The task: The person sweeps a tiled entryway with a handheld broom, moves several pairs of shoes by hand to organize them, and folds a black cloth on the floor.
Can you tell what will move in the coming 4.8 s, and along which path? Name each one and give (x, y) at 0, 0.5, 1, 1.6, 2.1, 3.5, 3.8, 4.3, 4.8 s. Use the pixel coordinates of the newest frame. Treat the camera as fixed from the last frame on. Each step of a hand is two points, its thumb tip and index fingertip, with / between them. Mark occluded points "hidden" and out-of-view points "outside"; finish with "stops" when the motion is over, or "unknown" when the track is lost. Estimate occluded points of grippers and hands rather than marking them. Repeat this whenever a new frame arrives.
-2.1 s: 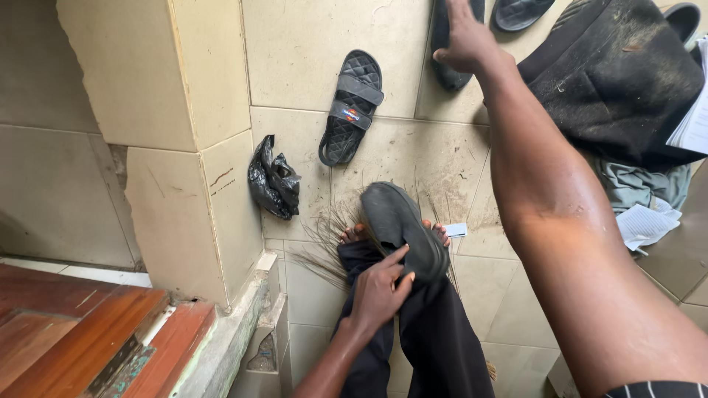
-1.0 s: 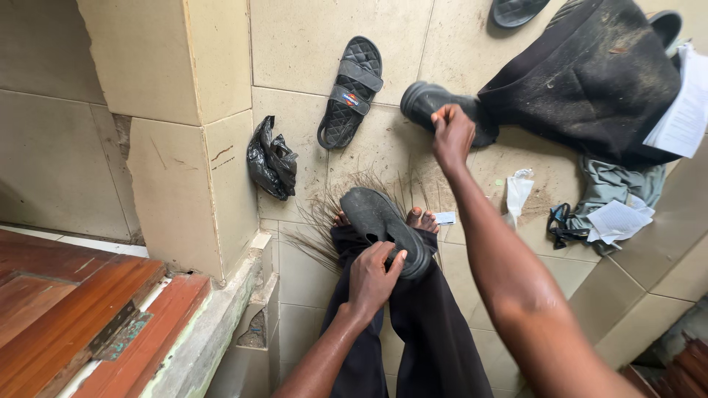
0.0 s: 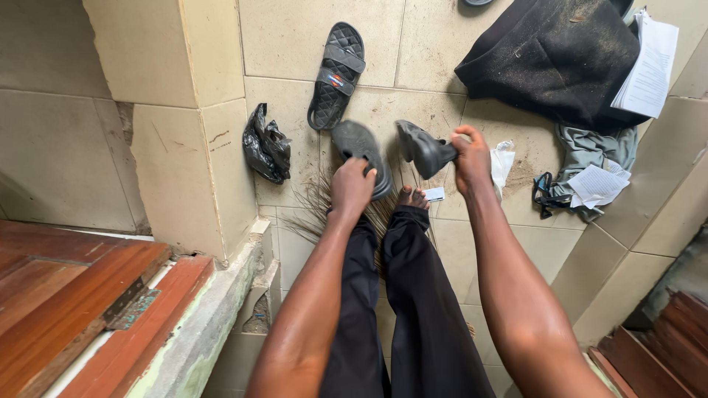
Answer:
black slip-on shoe: (361, 155) (353, 165) (354, 191) (409, 212) (477, 362) outside outside outside outside
black slip-on shoe: (424, 148) (415, 163) (429, 174) (500, 218) outside outside outside outside outside
left hand: (374, 169)/(364, 167) (356, 188)/(350, 191) (361, 227)/(355, 219) (470, 286)/(472, 280) outside outside outside outside outside
right hand: (451, 135)/(456, 129) (450, 148)/(452, 141) (430, 203)/(429, 191) (425, 262)/(413, 252) (536, 374)/(495, 378) outside outside outside outside

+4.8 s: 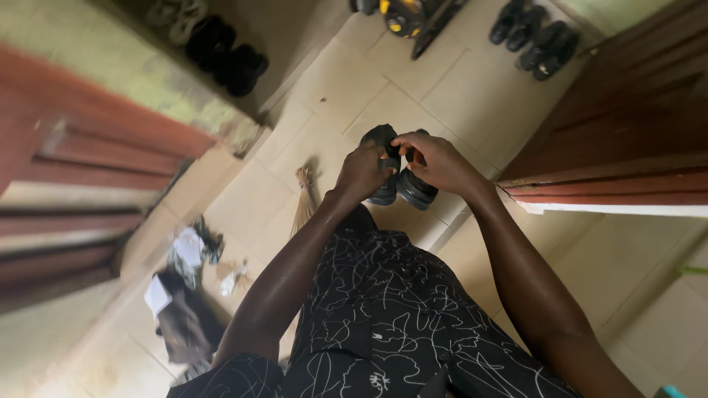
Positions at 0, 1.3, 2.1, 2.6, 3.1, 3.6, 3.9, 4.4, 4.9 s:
black slip-on shoe: (381, 164) (473, 64) (485, 66) (480, 96) (492, 90) stops
black slip-on shoe: (417, 175) (523, 54) (549, 53) (521, 93) (527, 89) (521, 92) stops
left hand: (392, 173)/(384, 157) (520, 2)/outside (537, 6)/(539, 8) (518, 60)/(520, 60) (517, 77)/(520, 75) (529, 59)/(530, 59) (550, 9)/(549, 12) outside outside
right hand: (411, 166)/(394, 143) (558, 24)/outside (568, 19)/(564, 8) (538, 73)/(533, 63) (525, 83)/(520, 77) (535, 64)/(534, 61) (572, 24)/(572, 20) outside outside

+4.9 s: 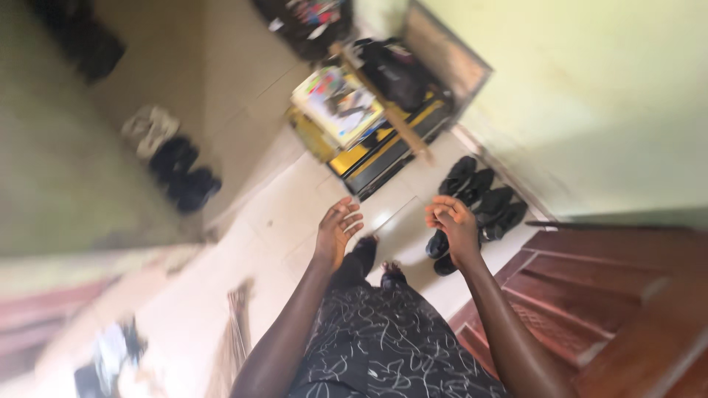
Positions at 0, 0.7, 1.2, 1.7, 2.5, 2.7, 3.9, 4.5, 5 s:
straw hand broom: (233, 348) (233, 348) (233, 348) (233, 348) (233, 348) (233, 348) (224, 381) outside outside
left hand: (341, 210)/(348, 200) (221, 349)/(231, 324) outside outside outside outside outside outside outside
right hand: (438, 210)/(435, 201) (245, 277)/(238, 271) outside outside outside (172, 383)/(174, 380) (213, 351)/(221, 339) outside outside

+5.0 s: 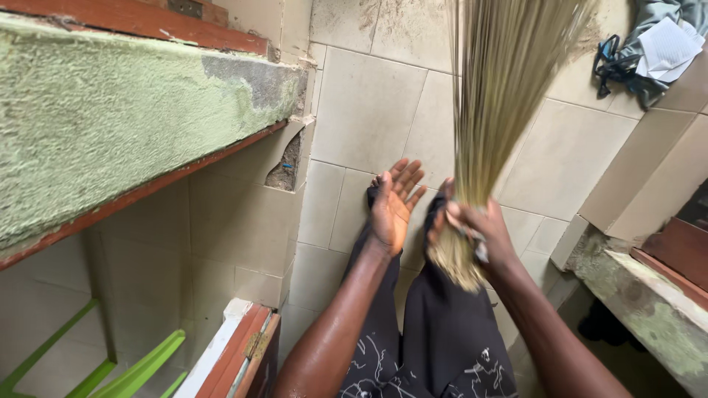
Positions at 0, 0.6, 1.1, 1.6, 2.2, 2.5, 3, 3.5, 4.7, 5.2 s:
straw hand broom: (492, 116) (434, 82) (466, 223) (466, 71) (449, 88) (411, 161) (557, 8) (556, 101) (450, 90) outside
left hand: (385, 173)/(408, 158) (396, 156)/(386, 156) (382, 187)/(383, 180) (385, 190)/(388, 181) (387, 188)/(390, 178) (391, 190)/(393, 185) (417, 186)/(424, 179) (423, 169)/(429, 163) (403, 123)/(420, 118) (354, 71)/(370, 78)
right hand: (454, 210)/(449, 201) (474, 144)/(466, 145) (560, 303)/(538, 304) (484, 143)/(468, 144) (479, 171)/(469, 153) (513, 239)/(495, 206) (585, 32)/(559, 46) (619, 191)/(613, 167) (496, 167)/(473, 169) (413, 55)/(416, 38)

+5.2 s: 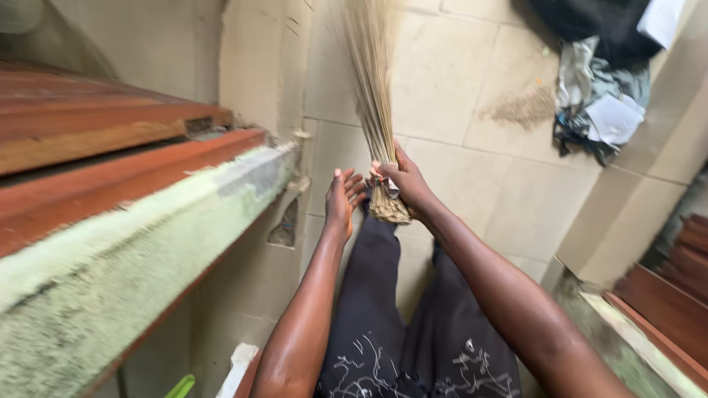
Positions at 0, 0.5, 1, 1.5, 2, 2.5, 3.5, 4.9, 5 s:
straw hand broom: (374, 94) (351, 39) (377, 27) (398, 12) (483, 75) (497, 107) outside (437, 166) (440, 144)
left hand: (337, 172)/(352, 170) (296, 165)/(313, 164) (302, 156)/(321, 155) (309, 156)/(327, 155) (325, 149)/(342, 152) (378, 185)/(406, 180) (368, 261)/(376, 254) (360, 177)/(364, 177) (361, 172)/(366, 173)
right hand: (385, 155)/(388, 138) (371, 99)/(355, 111) (354, 108)/(341, 115) (393, 56)/(378, 74) (462, 168)/(470, 162) (407, 195)/(430, 173) outside (379, 207)/(381, 212) (390, 206)/(400, 201)

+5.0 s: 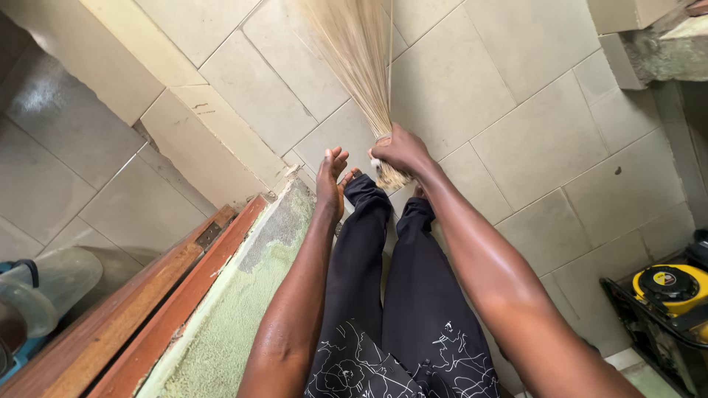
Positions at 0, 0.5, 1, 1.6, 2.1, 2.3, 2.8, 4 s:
straw hand broom: (363, 66) (421, 148) (507, 151) outside outside outside outside outside
left hand: (327, 153)/(338, 149) (316, 147)/(331, 144) (322, 136)/(336, 133) (339, 94)/(351, 94) (372, 41)/(382, 45) (375, 25)/(386, 28) (376, 8)/(389, 17) outside
right hand: (377, 153)/(385, 142) (378, 244)/(377, 247) (494, 273)/(507, 257) (531, 87)/(540, 65) outside (494, 1)/outside (555, 129)/(587, 89) (385, 81)/(391, 75)

